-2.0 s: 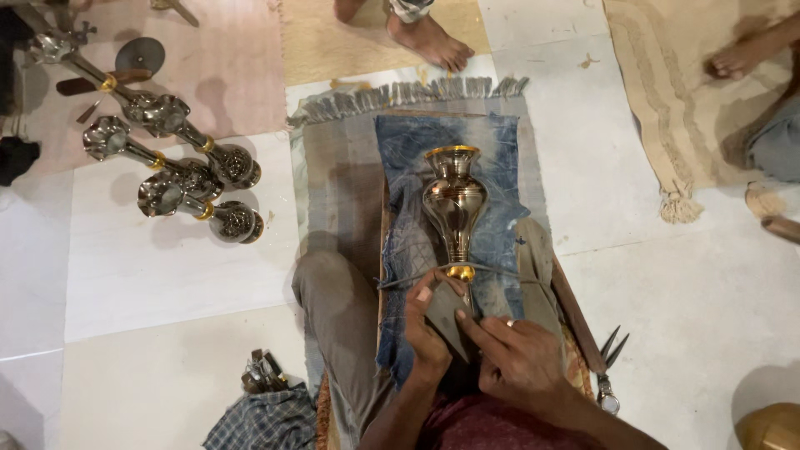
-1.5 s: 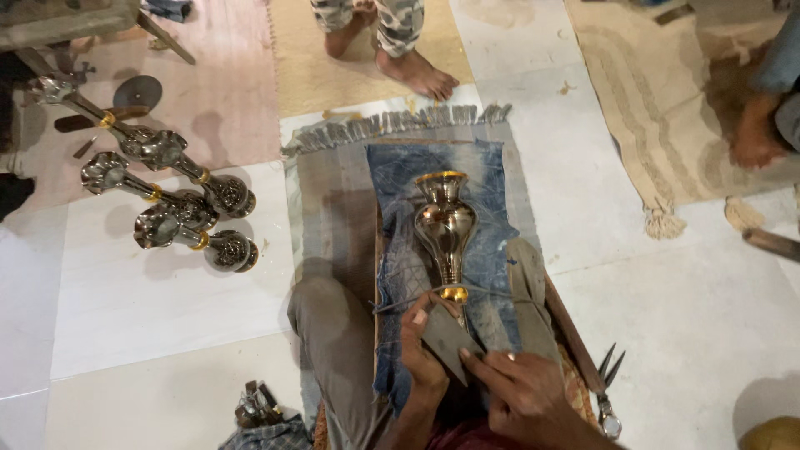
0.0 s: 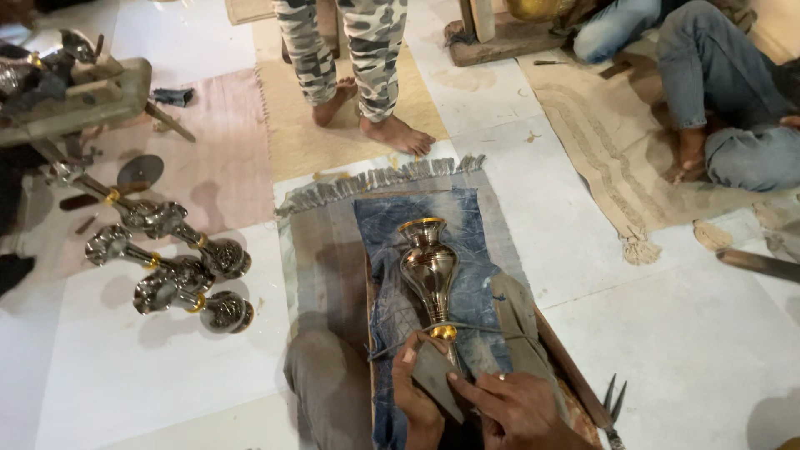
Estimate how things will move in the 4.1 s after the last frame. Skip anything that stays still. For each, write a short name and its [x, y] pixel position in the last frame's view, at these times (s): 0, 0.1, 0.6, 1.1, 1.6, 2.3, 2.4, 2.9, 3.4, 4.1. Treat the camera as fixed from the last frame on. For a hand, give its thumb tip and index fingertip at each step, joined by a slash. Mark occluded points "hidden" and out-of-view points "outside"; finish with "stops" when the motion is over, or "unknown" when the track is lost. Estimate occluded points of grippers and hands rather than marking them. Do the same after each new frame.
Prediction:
right hand: [481, 395]/[453, 371] [494, 406]/[462, 380] [490, 400]/[457, 370] [482, 403]/[451, 374] [479, 404]/[450, 379] [478, 406]/[447, 376] [480, 400]/[456, 378] [484, 409]/[454, 376] stops

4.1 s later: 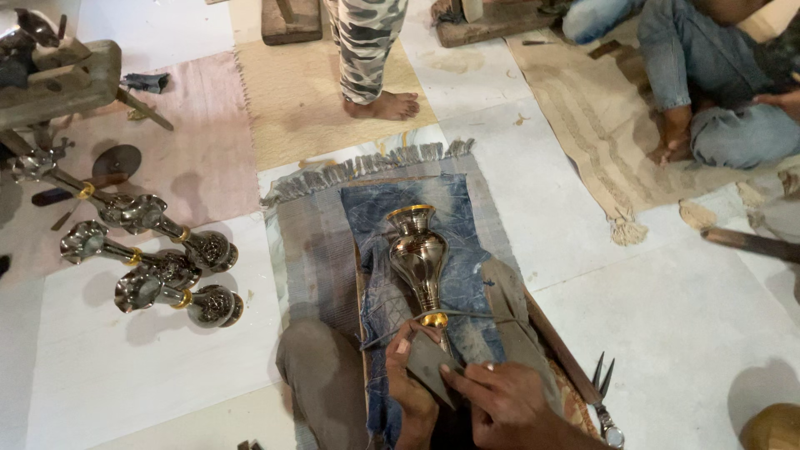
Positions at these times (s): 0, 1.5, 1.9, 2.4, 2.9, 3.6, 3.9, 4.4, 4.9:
thin metal engraving chisel: [455, 392] [467, 394] [468, 391] [462, 383] [447, 371] [454, 378] [467, 388] [461, 373] [466, 390]
right hand: [476, 395]/[447, 370] [476, 394]/[449, 362] [485, 379]/[454, 356] [478, 385]/[450, 356] [475, 387]/[445, 357] [477, 385]/[448, 358] [484, 385]/[453, 360] [488, 378]/[453, 356] [488, 389]/[451, 364]

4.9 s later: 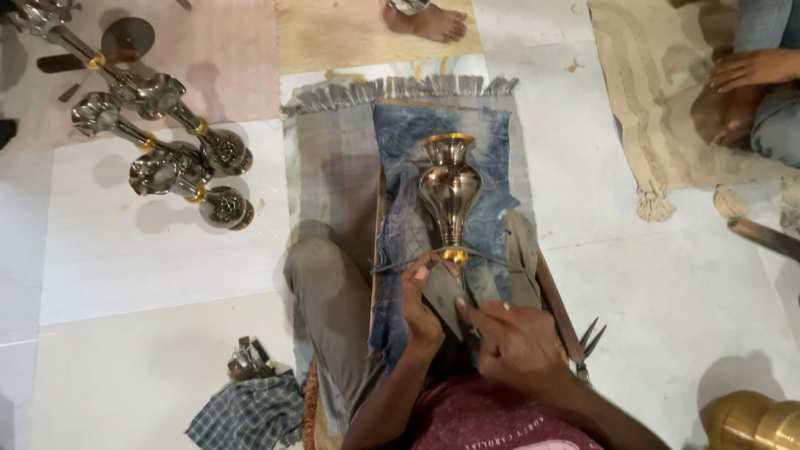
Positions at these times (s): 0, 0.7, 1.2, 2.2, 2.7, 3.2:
thin metal engraving chisel: [468, 326] [459, 299] [483, 316] [495, 294] [481, 293] [486, 294]
left hand: [420, 271]/[449, 275] [416, 272]/[445, 274] [407, 276]/[442, 276] [401, 274]/[435, 274] [396, 272]/[430, 271] [401, 256]/[443, 254]
right hand: [489, 329]/[458, 300] [483, 299]/[451, 271] [470, 317]/[478, 323] [476, 299]/[489, 310] [473, 297]/[484, 311] [473, 291]/[481, 306]

